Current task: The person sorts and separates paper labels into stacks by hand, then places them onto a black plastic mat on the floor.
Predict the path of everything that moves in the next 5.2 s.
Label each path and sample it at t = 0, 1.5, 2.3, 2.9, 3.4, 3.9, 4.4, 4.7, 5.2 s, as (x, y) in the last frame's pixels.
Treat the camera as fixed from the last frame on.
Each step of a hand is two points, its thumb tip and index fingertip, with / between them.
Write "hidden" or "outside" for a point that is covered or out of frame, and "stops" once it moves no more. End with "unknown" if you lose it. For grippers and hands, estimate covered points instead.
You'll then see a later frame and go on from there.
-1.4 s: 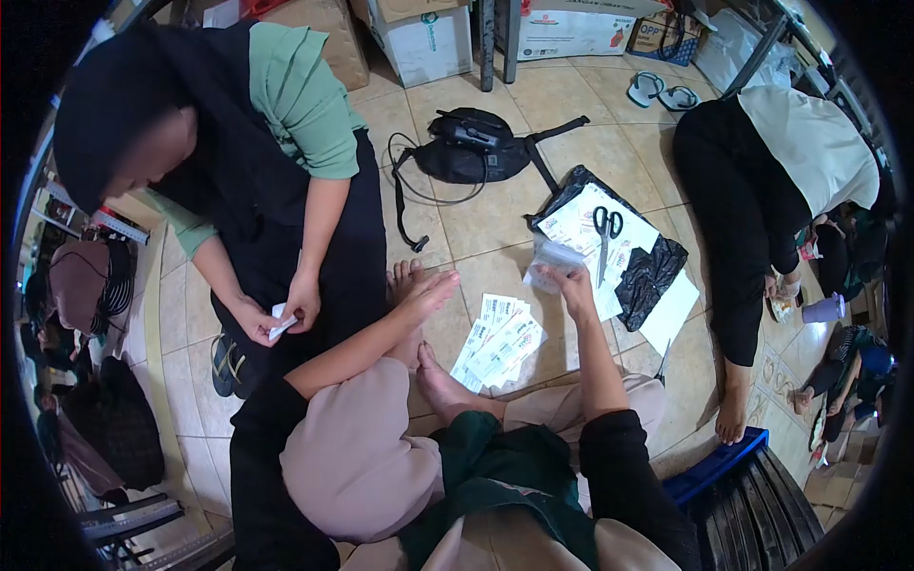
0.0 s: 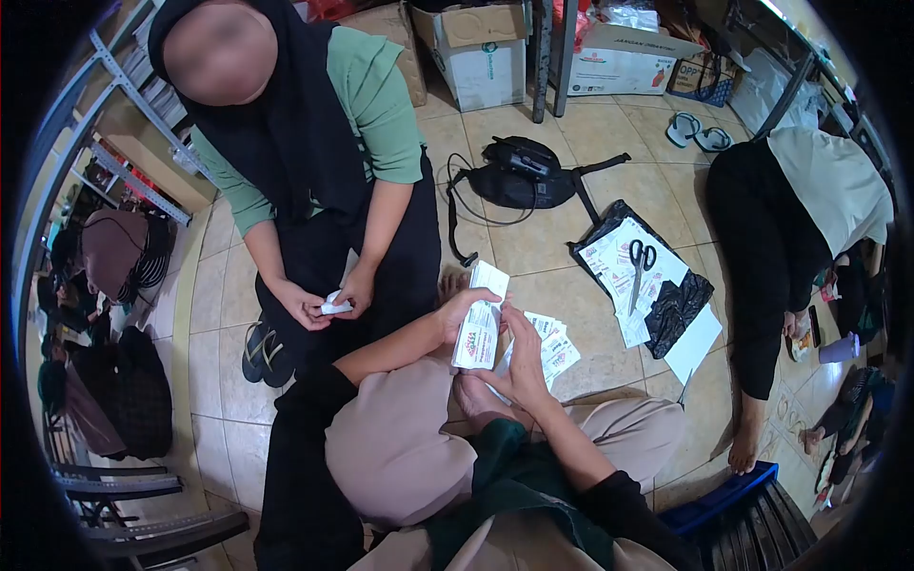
black-handled scissors: (638, 268) (675, 274) (664, 297) stops
black plastic mat: (641, 277) (641, 277) (641, 276) (627, 291) (616, 298) stops
thick stack of paper labels: (480, 318) (474, 339) stops
left hand: (496, 300)/(510, 301) (492, 319)/(508, 332) (489, 317)/(504, 327) (490, 318)/(505, 326) (491, 313)/(509, 326) (493, 308)/(514, 325) (492, 309)/(514, 329) (492, 308)/(512, 331) (485, 315)/(503, 324)
right hand: (473, 375)/(509, 312) (666, 307)/(677, 299) (610, 290)/(610, 285) (591, 318)/(591, 314) (615, 300)/(614, 262) (614, 326)/(620, 289) (612, 323)/(623, 291) (607, 320)/(617, 306) (489, 367)/(484, 356)

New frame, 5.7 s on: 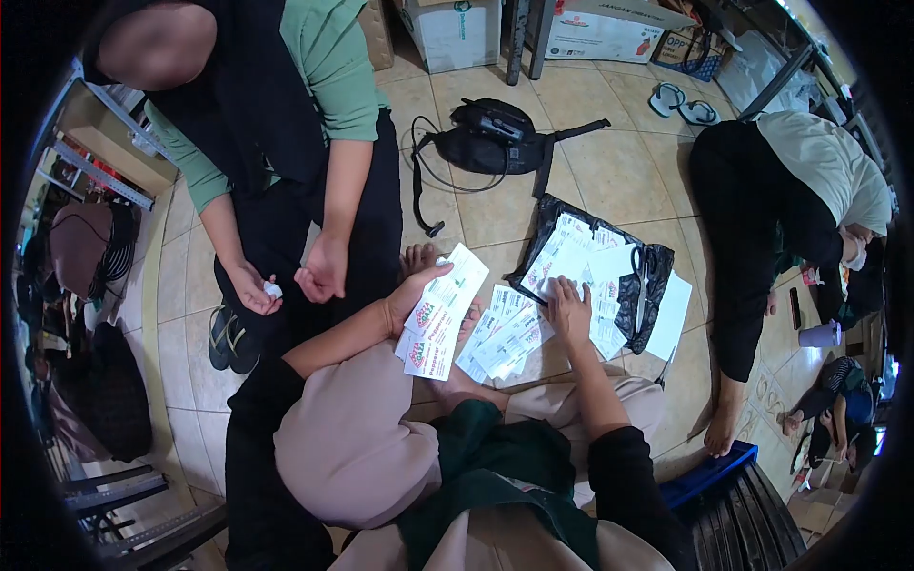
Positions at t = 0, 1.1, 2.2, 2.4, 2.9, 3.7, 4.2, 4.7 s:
left hand: (451, 265)/(481, 300) (434, 243)/(475, 268) (456, 285)/(487, 307) (455, 284)/(483, 305) (456, 287)/(480, 305) stops
right hand: (550, 302)/(556, 276) (469, 327)/(462, 317) (603, 274)/(608, 255) (627, 268)/(635, 258) (596, 283)/(598, 258) (628, 295)/(625, 285) (623, 294)/(622, 285) (586, 264)/(595, 237)

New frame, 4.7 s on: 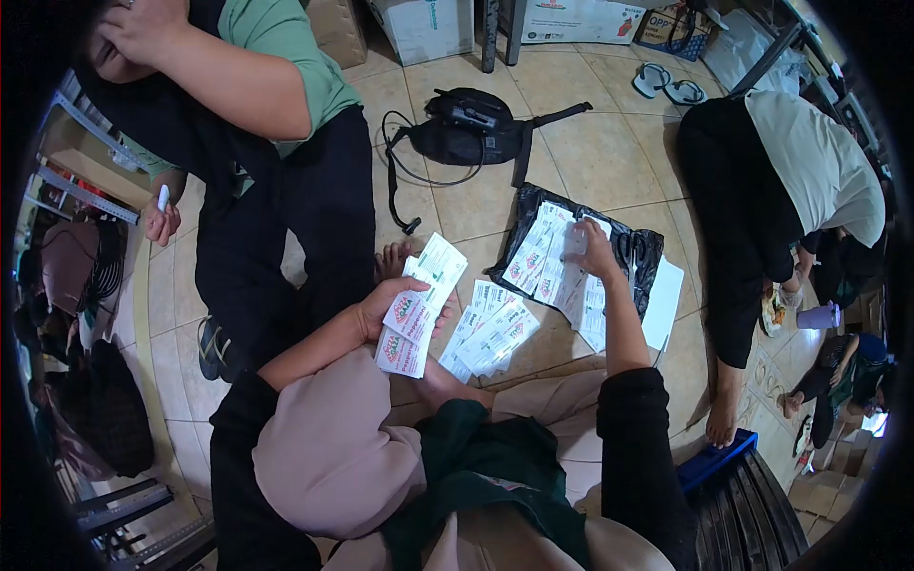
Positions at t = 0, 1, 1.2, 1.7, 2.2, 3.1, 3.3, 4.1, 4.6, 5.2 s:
loose bunch of printed labels: (561, 266) (547, 283) (518, 278) (521, 285) (473, 332) (424, 321) (437, 326) (425, 322) (425, 321) hidden
left hand: (425, 286)/(453, 300) (426, 285)/(453, 299) (426, 284)/(454, 298) (425, 282)/(453, 297) (427, 269)/(457, 286) (415, 274)/(459, 304) (430, 283)/(467, 313) (428, 283)/(457, 307) stops
right hand: (571, 254)/(579, 226) (580, 277)/(577, 264) (547, 268)/(553, 247) (547, 273)/(550, 249) (462, 296)/(455, 270) (550, 281)/(571, 258) (582, 309)/(620, 294) (596, 265)/(602, 276) (572, 271)/(594, 268) (579, 259)/(613, 251)

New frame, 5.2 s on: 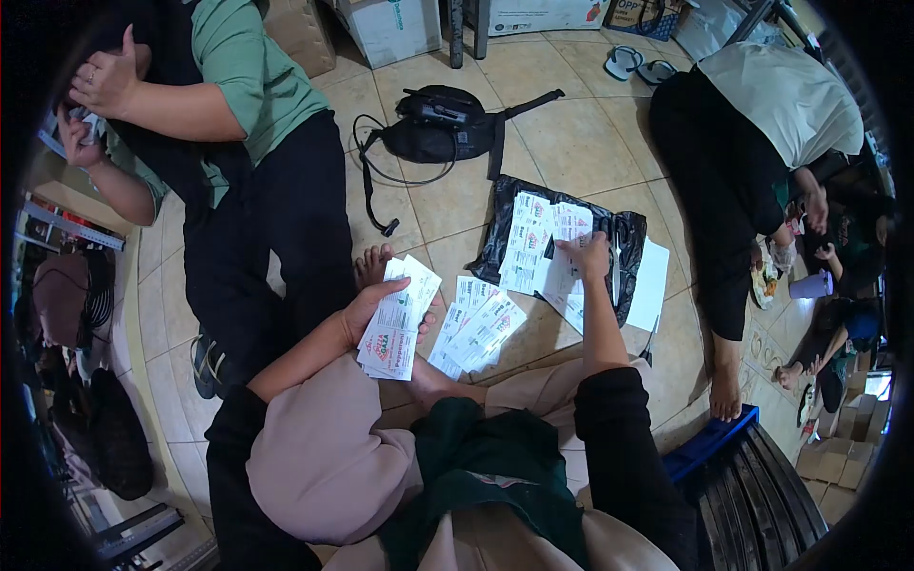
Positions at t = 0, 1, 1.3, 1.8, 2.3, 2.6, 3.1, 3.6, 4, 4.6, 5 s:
small bunch of paper labels: hidden (574, 238) (575, 238) (585, 244) (596, 260) (611, 261) (444, 282) (405, 289) (413, 290) hidden hidden
left hand: (405, 279)/(438, 306) (404, 276)/(437, 303) (404, 276)/(438, 302) (402, 277)/(434, 301) (405, 275)/(436, 301) (401, 273)/(435, 299) (393, 262)/(435, 283) (387, 262)/(423, 279) (401, 293)/(434, 300) (402, 289)/(439, 306) (405, 288)/(439, 307)
right hand: (561, 246)/(595, 236) (568, 252)/(596, 246) (568, 253)/(600, 241) (592, 253)/(598, 247) (603, 286)/(610, 270) (609, 273)/(617, 261) (463, 291)/(461, 286) (388, 330)/(377, 308) (412, 282)/(435, 236) (525, 292)/(529, 259) (541, 292)/(547, 269)

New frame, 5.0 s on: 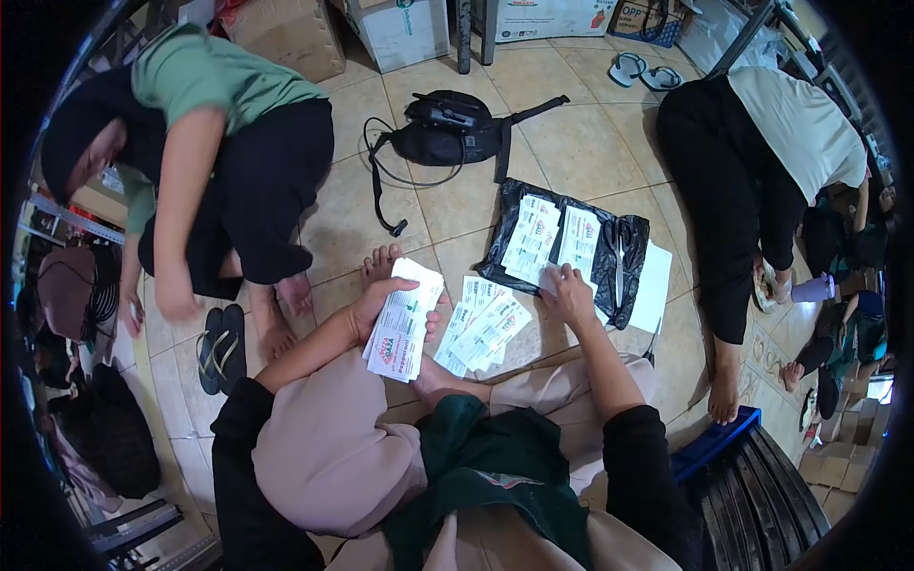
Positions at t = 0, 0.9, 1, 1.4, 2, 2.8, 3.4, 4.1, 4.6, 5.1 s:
neat stack of paper labels: (578, 243) (578, 243) (578, 243) (578, 243) (578, 243) (578, 243) (578, 243) (577, 242) (580, 243) (517, 264)
few printed paper labels: (576, 297) (580, 295) (578, 299) (579, 288) (403, 319) (400, 319) hidden hidden hidden hidden
single paper label: hidden (559, 351) (559, 351) (559, 351) (559, 351) (556, 354) (419, 300) hidden hidden hidden
left hand: (415, 284)/(447, 304) (399, 276)/(435, 292) (400, 276)/(435, 293) (412, 286)/(443, 306) (402, 268)/(431, 276) (399, 260)/(441, 299) (401, 261)/(432, 268) (414, 274)/(442, 302) stops
right hand: (546, 293)/(552, 270) (596, 277)/(590, 278) (594, 278)/(587, 278) (593, 282)/(588, 271) (435, 337)/(420, 313) (552, 344)/(544, 330) (419, 352)/(415, 337) (571, 247)/(606, 249) (572, 247)/(592, 239) (527, 269)/(524, 247)

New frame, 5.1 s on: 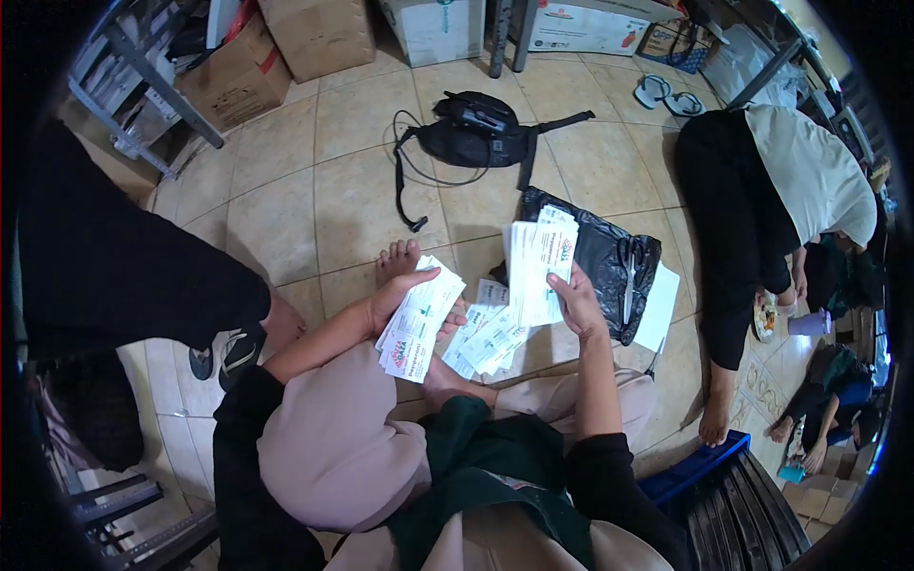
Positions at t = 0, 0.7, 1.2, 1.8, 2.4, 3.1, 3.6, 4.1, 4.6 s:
fanned bunch of paper labels: (486, 331) (486, 331) (486, 331) (482, 335) (529, 291) (543, 264) (546, 264) (544, 263) (582, 240)
neat stack of paper labels: (540, 273) (421, 331) (419, 316) stops
left hand: (439, 268)/(464, 301) (424, 250)/(450, 268) (427, 267)/(465, 303) (429, 267)/(460, 298) (430, 263)/(464, 300) (427, 260)/(463, 296) (429, 263)/(462, 298) (435, 270)/(463, 302) (430, 270)/(460, 301)
right hand: (549, 279)/(547, 256) (418, 323)/(390, 319) (488, 329)/(463, 318) (475, 332)/(463, 325) (543, 278)/(535, 272) (538, 250)/(582, 248) (538, 251)/(578, 240) (543, 251)/(577, 240) (580, 247)/(593, 230)

